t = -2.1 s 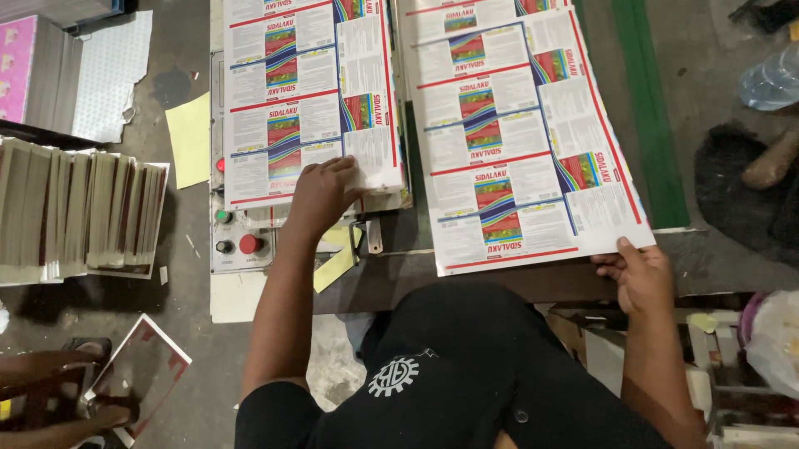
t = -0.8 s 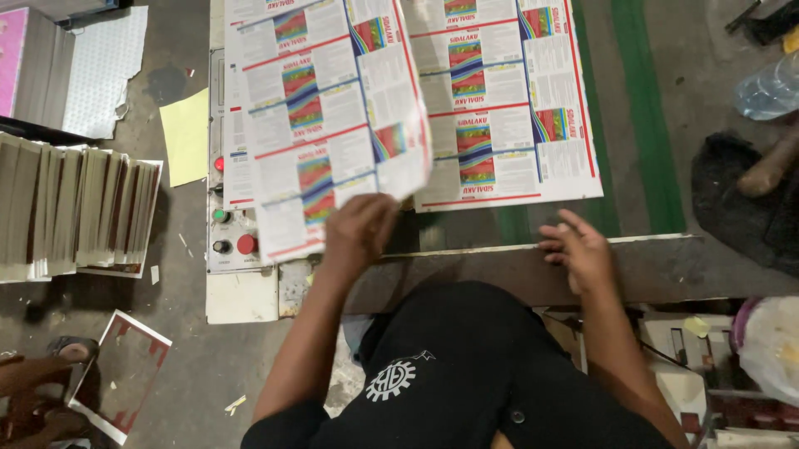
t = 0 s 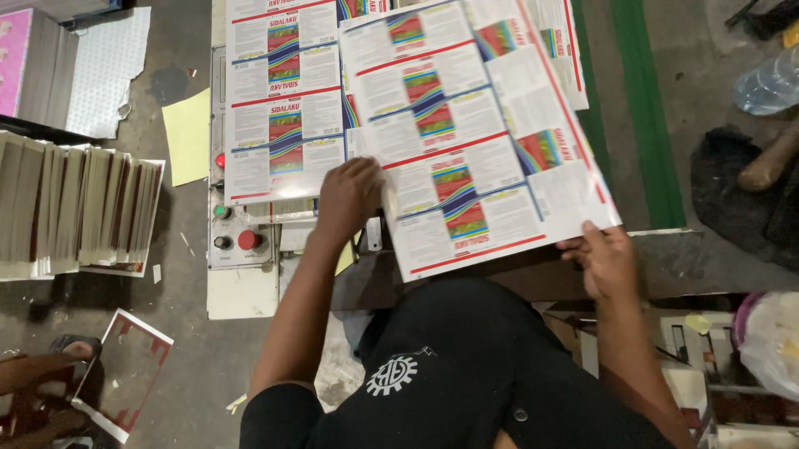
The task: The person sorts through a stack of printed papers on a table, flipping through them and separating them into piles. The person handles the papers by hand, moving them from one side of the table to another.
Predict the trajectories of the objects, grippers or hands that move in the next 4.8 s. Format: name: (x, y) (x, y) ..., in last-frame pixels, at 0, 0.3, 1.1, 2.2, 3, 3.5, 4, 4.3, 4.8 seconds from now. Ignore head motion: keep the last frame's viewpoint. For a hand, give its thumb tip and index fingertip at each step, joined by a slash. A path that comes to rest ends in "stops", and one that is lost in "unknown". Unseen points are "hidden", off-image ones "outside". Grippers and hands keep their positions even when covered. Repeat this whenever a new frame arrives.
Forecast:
printed label sheet: (472, 131) (527, 140) (510, 136) (501, 30) (501, 30) hidden hidden hidden hidden
printed label sheet: (302, 81) (302, 81) (317, 104) (401, 142) (531, 143) (515, 136) (504, 75) stops
printed label sheet: hidden hidden hidden (265, 86) (309, 83) (314, 93) (323, 102) (372, 133) (440, 141)
left hand: (381, 184)/(377, 168) (371, 193)/(365, 166) (359, 181)/(357, 183) (451, 232)/(448, 215) (357, 183)/(353, 175) (351, 166)/(347, 170) (370, 188)/(368, 187) (457, 226)/(453, 219) (410, 195)/(408, 191)
right hand: (586, 224)/(579, 219) (623, 239)/(616, 233) (598, 244)/(593, 238) (520, 225)/(510, 216) (634, 251)/(626, 244) (613, 251)/(606, 245) (593, 222)/(592, 210) (507, 237)/(501, 216) (568, 223)/(558, 221)

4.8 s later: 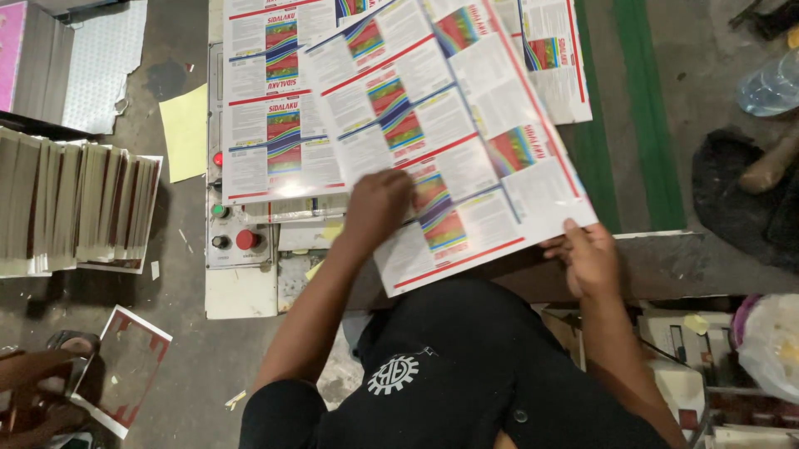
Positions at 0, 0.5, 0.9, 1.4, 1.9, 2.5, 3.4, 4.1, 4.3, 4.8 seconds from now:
printed label sheet: (443, 140) (524, 139) (533, 145) (506, 117) (496, 49) (496, 49) (496, 49) hidden hidden hidden
printed label sheet: (287, 77) (287, 77) (315, 81) (324, 94) (318, 118) (411, 136) (532, 139) (504, 88) (506, 55) (506, 55)
printed label sheet: hidden hidden hidden hidden hidden (269, 75) (310, 73) (306, 73) (306, 86) (397, 134)
left hand: (411, 193)/(408, 190) (370, 190)/(362, 169) (340, 155)/(339, 156) (362, 174)/(357, 178) (411, 207)/(407, 202) (452, 223)/(452, 209) (351, 163)/(352, 163) (331, 157)/(326, 157) (353, 177)/(349, 178) (478, 245)/(470, 226)
right hand: (568, 223)/(558, 221) (627, 242)/(619, 238) (626, 253)/(619, 248) (589, 222)/(584, 216) (539, 223)/(538, 206) (529, 219)/(518, 218) (620, 245)/(613, 238) (580, 203)/(581, 191) (565, 218)/(570, 202) (500, 223)/(489, 222)

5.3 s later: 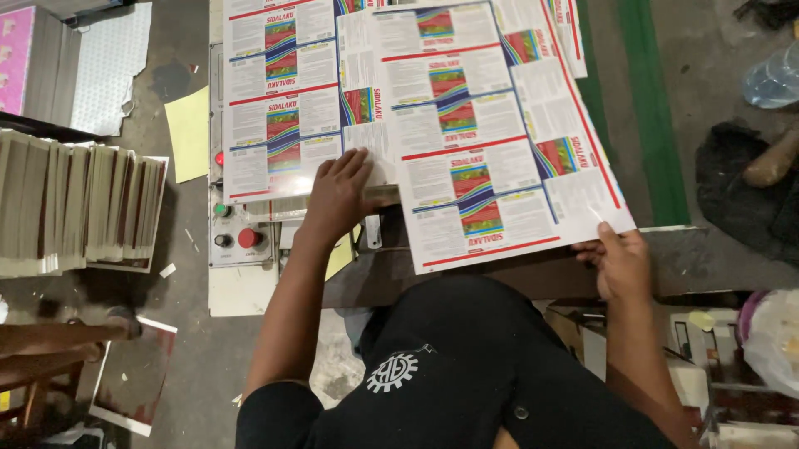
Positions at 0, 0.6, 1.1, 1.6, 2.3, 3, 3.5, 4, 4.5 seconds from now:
printed label sheet: (494, 131) (522, 143) (511, 108) (525, 34) (525, 34) (525, 34) hidden hidden hidden
printed label sheet: (307, 77) (308, 76) (307, 76) (343, 104) (460, 134) (530, 139) (512, 113) (509, 38) (509, 38)
printed label sheet: hidden hidden hidden hidden (297, 78) (302, 76) (306, 77) (328, 92) (390, 134)
left hand: (378, 197)/(371, 162) (358, 179)/(359, 169) (333, 157)/(327, 158) (402, 198)/(401, 192) (379, 186)/(381, 175) (344, 160)/(336, 163) (334, 163)/(333, 162) (393, 194)/(391, 187) (438, 230)/(435, 211)
right hand: (603, 224)/(596, 219) (616, 247)/(608, 241) (586, 206)/(580, 203) (530, 219)/(524, 203) (575, 220)/(566, 217) (623, 246)/(615, 241) (590, 213)/(582, 210) (539, 223)/(536, 209) (515, 216)/(506, 212)

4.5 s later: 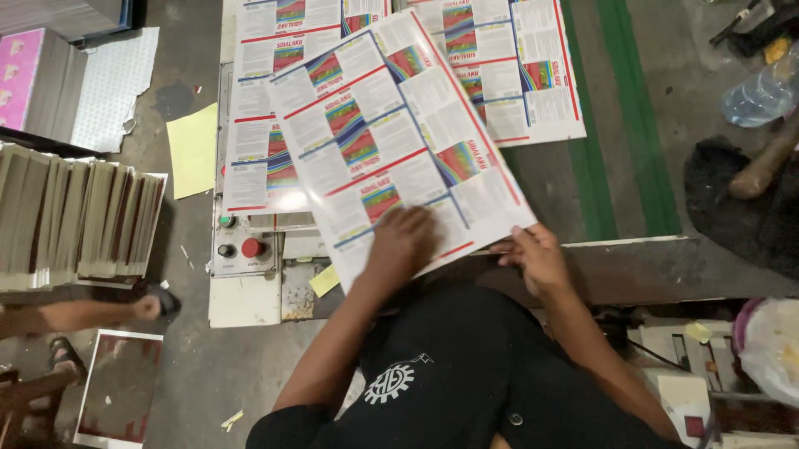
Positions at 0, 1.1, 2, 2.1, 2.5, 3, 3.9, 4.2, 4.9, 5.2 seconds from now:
printed label sheet: (395, 150) (521, 157) (528, 62) (528, 62) (528, 62) (528, 62) hidden hidden hidden hidden
printed label sheet: (262, 87) (318, 101) (379, 145) (390, 150) (458, 153) (528, 157) (512, 134) (482, 17) stops
printed label sheet: hidden hidden (265, 89) (265, 89) (265, 89) (322, 92) (336, 113) (333, 126) (419, 155) (488, 159)
left hand: (438, 243)/(436, 225) (352, 186)/(347, 187) (465, 238)/(462, 230) (480, 253)/(475, 245) (402, 208)/(401, 197) (365, 196)/(357, 178) (360, 199)/(356, 201) (368, 208)/(364, 209) (451, 246)/(449, 233) (385, 193)/(376, 172)
right hand: (514, 231)/(505, 227) (615, 265)/(607, 262) (500, 239)/(494, 218) (491, 240)/(483, 221) (575, 228)/(572, 215) (631, 250)/(626, 237) (596, 221)/(593, 212) (587, 225)/(592, 210) (514, 232)/(506, 227) (584, 246)/(578, 239)

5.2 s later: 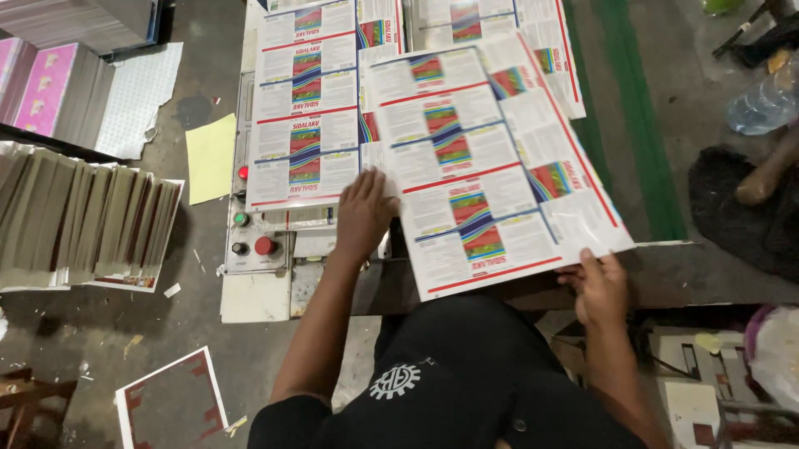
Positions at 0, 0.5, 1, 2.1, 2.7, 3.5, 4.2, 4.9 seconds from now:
printed label sheet: (492, 165) (519, 176) (491, 155) (409, 21) (409, 21) (409, 21) hidden hidden
printed label sheet: (325, 100) (299, 96) (254, 83) (353, 167) (447, 155) (479, 159) (425, 27) (425, 27)
printed label sheet: hidden hidden hidden (288, 85) (288, 85) (286, 116) (330, 142) (482, 151)
left hand: (391, 198)/(383, 178) (369, 195)/(359, 184) (347, 167)/(339, 172) (465, 255)/(461, 246) (363, 207)/(347, 182) (334, 186)/(331, 188) (420, 228)/(417, 214) (357, 205)/(350, 173)
right hand: (586, 252)/(580, 246) (612, 281)/(608, 275) (578, 251)/(575, 248) (480, 239)/(467, 243) (575, 252)/(572, 247) (576, 259)/(574, 253) (463, 243)/(459, 224) (595, 252)/(597, 240)

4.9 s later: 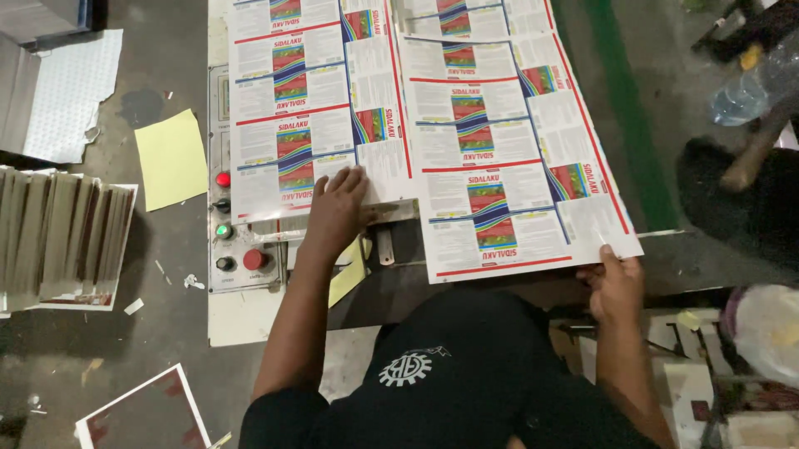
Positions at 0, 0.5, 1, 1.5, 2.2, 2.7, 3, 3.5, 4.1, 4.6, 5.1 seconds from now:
printed label sheet: (514, 152) (533, 170) (510, 159) (481, 28) (481, 28) (481, 28) (481, 28) (481, 28) hidden hidden hidden
printed label sheet: (318, 94) (315, 97) (321, 114) (328, 123) (447, 147) (517, 163) (531, 165) (513, 150) (503, 81) stops
printed label sheet: hidden hidden hidden hidden (305, 101) (305, 101) (321, 94) (327, 109) (343, 125) (416, 151) (524, 162)
printed label sheet: hidden hidden hidden hidden hidden hidden hidden hidden hidden (281, 133) (336, 113)
left hand: (373, 212)/(365, 178) (345, 171)/(346, 172) (368, 192)/(363, 196) (376, 199)/(375, 196) (416, 206)/(416, 191) (361, 206)/(356, 188) (341, 171)/(345, 173) (367, 204)/(362, 203) (401, 211)/(398, 206) (458, 246)/(451, 232) (384, 222)/(377, 192)
right hand: (606, 247)/(605, 235) (618, 266)/(615, 257) (593, 245)/(591, 237) (569, 227)/(575, 216) (561, 227)/(555, 218) (602, 260)/(600, 246) (608, 268)/(606, 256) (582, 248)/(579, 240) (535, 240)/(530, 226) (519, 236)/(511, 232) (601, 256)/(599, 246)

